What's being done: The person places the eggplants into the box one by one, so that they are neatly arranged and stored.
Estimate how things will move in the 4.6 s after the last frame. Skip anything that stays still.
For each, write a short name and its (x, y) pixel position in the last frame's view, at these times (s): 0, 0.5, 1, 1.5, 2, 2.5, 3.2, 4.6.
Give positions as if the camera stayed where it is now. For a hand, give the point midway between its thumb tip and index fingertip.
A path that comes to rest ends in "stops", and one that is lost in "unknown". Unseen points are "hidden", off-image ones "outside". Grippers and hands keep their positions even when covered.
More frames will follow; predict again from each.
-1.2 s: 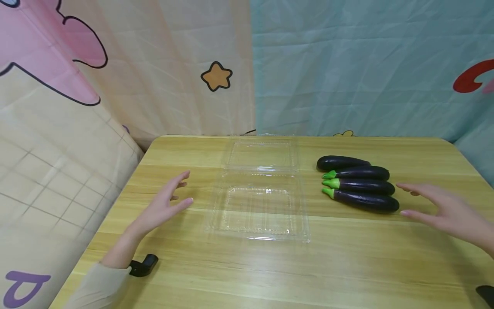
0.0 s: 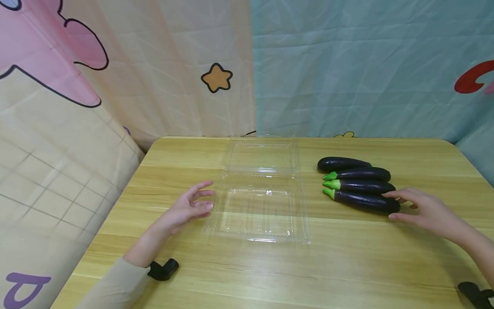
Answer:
purple eggplant with green stem: (364, 202) (363, 201) (361, 202) (357, 200) (353, 195) (344, 193) (321, 187) (282, 187)
right hand: (388, 208) (387, 208) (382, 209) (379, 207) (376, 202) (368, 198) (344, 190) (302, 187)

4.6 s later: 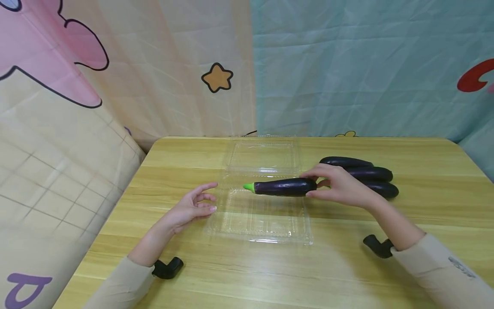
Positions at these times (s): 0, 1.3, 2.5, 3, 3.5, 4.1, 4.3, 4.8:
purple eggplant with green stem: (283, 187) (261, 192) stops
right hand: (303, 188) (276, 192) (275, 190) (292, 181) (316, 180) (337, 184) (344, 183) (361, 184)

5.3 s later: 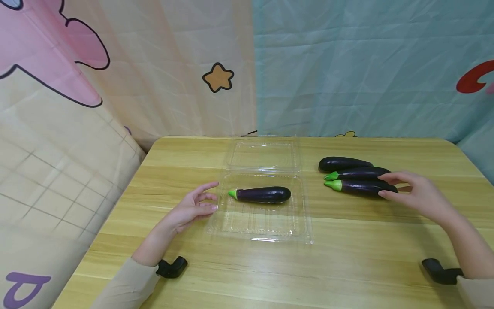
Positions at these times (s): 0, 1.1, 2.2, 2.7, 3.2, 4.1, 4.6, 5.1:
purple eggplant with green stem: (364, 188) (363, 188) (362, 189) (362, 190) (362, 187) (359, 182) (350, 181) (341, 181)
right hand: (381, 186) (391, 188) (386, 191) (387, 192) (390, 189) (387, 184) (379, 181) (371, 182)

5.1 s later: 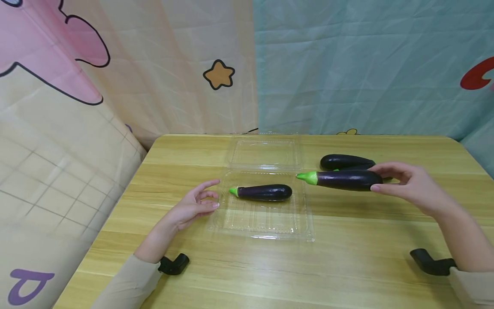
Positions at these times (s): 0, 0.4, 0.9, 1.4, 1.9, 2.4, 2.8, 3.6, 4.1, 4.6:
purple eggplant with green stem: (343, 179) (336, 181) (323, 187) (310, 192) (297, 196) (286, 200) (277, 203) (269, 200) (268, 200) (263, 201)
right hand: (373, 180) (365, 180) (352, 185) (339, 189) (325, 193) (312, 196) (301, 199) (287, 197) (282, 197) (278, 200)

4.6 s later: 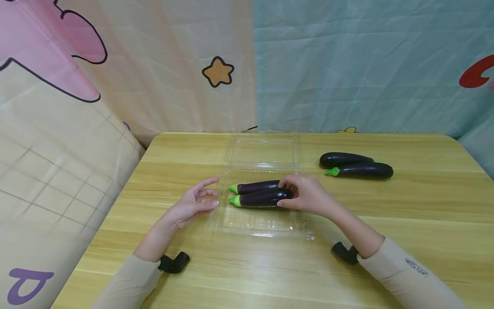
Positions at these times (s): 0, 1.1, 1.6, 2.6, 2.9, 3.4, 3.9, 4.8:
right hand: (278, 198) (277, 203) (276, 204) (282, 192) (290, 189) (311, 181) (335, 177) (376, 171)

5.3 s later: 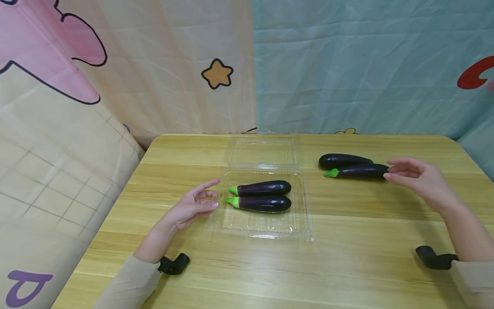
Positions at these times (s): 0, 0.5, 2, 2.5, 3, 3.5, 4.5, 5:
right hand: (389, 170) (394, 170) (382, 167) (379, 168) (378, 171) (379, 174) (379, 175) (375, 176)

